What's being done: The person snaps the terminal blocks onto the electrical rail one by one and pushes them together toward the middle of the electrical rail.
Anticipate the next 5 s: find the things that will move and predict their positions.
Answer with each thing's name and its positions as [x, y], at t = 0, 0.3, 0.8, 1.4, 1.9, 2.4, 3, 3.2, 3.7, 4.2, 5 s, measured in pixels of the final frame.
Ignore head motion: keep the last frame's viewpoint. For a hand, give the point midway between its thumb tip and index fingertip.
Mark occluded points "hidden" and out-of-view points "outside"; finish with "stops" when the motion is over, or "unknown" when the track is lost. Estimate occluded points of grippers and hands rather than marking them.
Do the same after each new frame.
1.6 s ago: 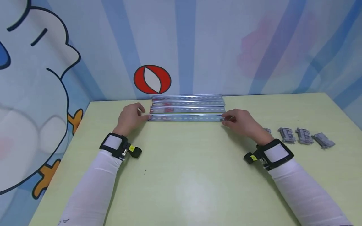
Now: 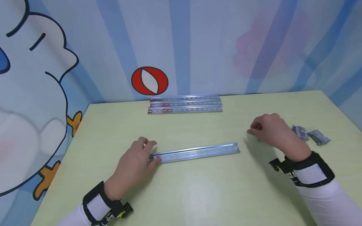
gray terminal block: hidden [262, 132] [262, 132] [262, 131] [257, 131] [241, 144] [236, 144] [236, 144] [235, 144] [234, 142] [207, 147]
left hand: [160, 150] [174, 165] [175, 169] unknown
right hand: [243, 131] [259, 134] [258, 137] [258, 133] [247, 128] [234, 140] [232, 139] [231, 139] [228, 137] [225, 137] [201, 140]

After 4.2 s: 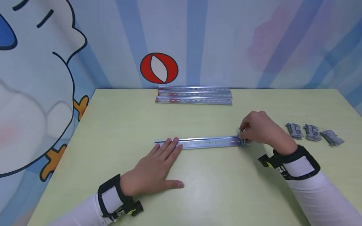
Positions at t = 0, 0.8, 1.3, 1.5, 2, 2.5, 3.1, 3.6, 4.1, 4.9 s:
gray terminal block: [243, 138] [215, 141] [201, 142] [197, 142] stops
gray terminal block: hidden [273, 129] [273, 129] [273, 129] [273, 129] [273, 129] [273, 129] [273, 127] [272, 126] [262, 124]
right hand: [234, 132] [210, 134] [194, 135] [192, 135] [194, 131] [227, 112] [266, 122] [266, 129] [267, 127] [256, 125]

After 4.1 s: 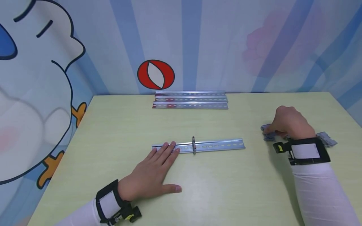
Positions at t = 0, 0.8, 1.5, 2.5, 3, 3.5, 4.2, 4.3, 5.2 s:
gray terminal block: [268, 130] [257, 128] [244, 142] [242, 141] [239, 138] [240, 140] [236, 137] [232, 137] [211, 140]
right hand: [263, 131] [251, 129] [239, 139] [239, 135] [238, 131] [237, 135] [233, 135] [229, 136] [208, 138]

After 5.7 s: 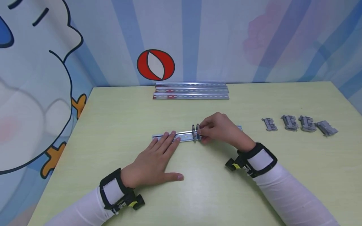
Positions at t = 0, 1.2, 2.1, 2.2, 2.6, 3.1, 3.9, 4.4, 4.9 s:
gray terminal block: [270, 124] [270, 124] [270, 124] [270, 124] [270, 124] [269, 123] [268, 123] [255, 125] [242, 127]
right hand: [197, 130] [193, 131] [237, 104] [246, 102] [263, 115] [264, 124] [258, 121] [246, 123] [238, 126]

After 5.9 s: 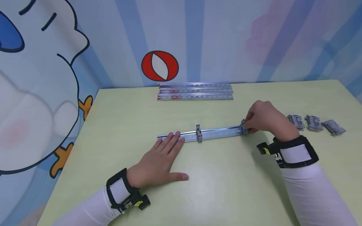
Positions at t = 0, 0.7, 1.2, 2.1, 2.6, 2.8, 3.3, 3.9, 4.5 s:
gray terminal block: [244, 127] [235, 128] [224, 130] [207, 132] [201, 133] stops
right hand: [239, 125] [231, 126] [222, 127] [204, 130] [200, 130] [200, 130] [202, 130] [242, 105] [292, 118]

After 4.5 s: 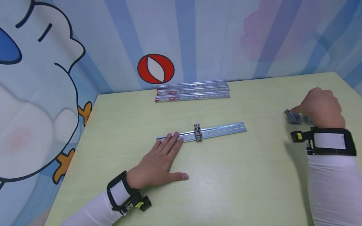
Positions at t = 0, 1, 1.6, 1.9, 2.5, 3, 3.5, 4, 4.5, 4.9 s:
gray terminal block: [293, 116] [293, 115] [292, 113] [288, 110] [266, 114] [255, 117] [282, 116] [286, 119] [289, 118] [289, 118]
right hand: [289, 113] [289, 114] [286, 111] [278, 109] [258, 113] [249, 115] [272, 115] [278, 119] [239, 123] [239, 125]

